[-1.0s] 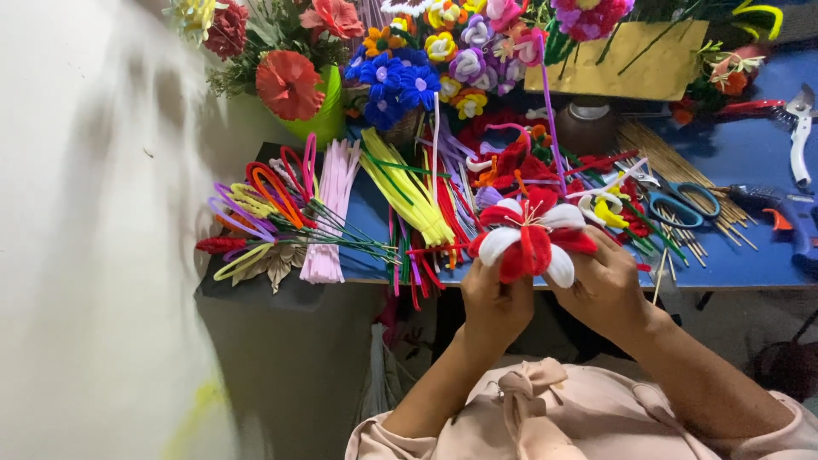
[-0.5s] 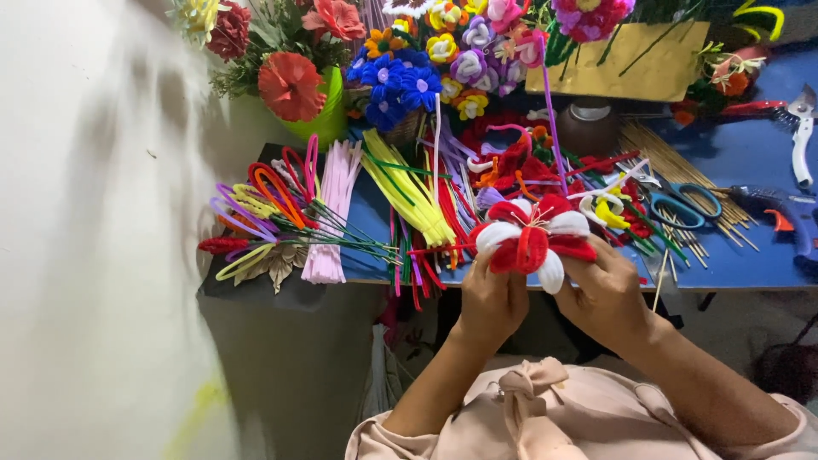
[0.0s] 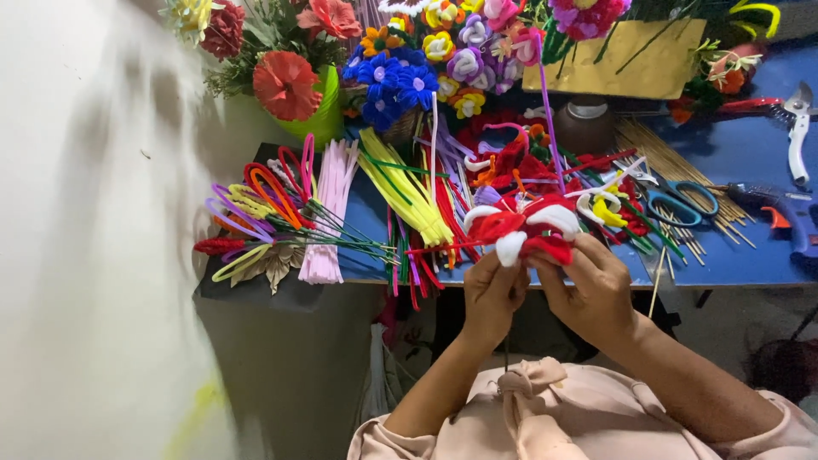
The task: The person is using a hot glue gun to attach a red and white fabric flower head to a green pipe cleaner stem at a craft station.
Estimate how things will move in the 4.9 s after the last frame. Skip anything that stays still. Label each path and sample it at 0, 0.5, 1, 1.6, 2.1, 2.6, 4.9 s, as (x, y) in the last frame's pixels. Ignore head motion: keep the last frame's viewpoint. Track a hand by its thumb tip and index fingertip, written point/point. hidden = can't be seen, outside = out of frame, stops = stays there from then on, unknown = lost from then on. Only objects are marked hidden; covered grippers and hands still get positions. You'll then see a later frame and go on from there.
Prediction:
red and white flower with wire stem: (520, 230) (516, 238) (515, 241) (489, 212) (441, 216) (411, 205) (423, 211)
left hand: (511, 256)/(528, 265) (503, 263)/(522, 248) (506, 258)/(519, 276) (480, 237)/(489, 259) (435, 239)/(449, 258) (423, 228)/(438, 236) (432, 241)/(445, 246)
right hand: (525, 257)/(533, 253) (513, 264)/(527, 262) (525, 263)/(527, 271) (547, 247)/(543, 245) (528, 289)/(523, 294) (526, 301)/(514, 279) (792, 439)/(760, 440)

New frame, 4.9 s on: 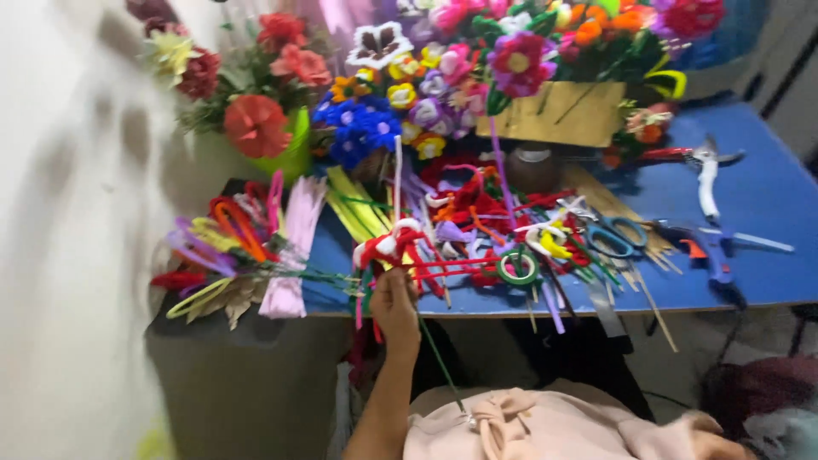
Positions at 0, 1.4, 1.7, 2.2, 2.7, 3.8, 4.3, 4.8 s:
red and white flower with wire stem: (389, 245) (310, 255) (317, 255) (300, 266) (302, 265) (392, 265) (412, 250) (433, 230)
green pipe cleaner: hidden hidden hidden hidden (439, 169) (589, 254) (564, 283) (560, 302)
left hand: (397, 274)/(409, 278) (318, 281)/(336, 297) (325, 282)/(344, 292) (307, 286)/(321, 296) (308, 287)/(322, 297) (395, 291)/(395, 298) (409, 273)/(416, 282) (435, 249)/(437, 254)
right hand: (726, 452)/(700, 455) (378, 282)/(372, 285) (382, 278)/(379, 282) (391, 268)/(390, 272) (457, 159)/(457, 160) (465, 283)/(465, 292) (485, 274)/(480, 272) (513, 299)/(509, 293)

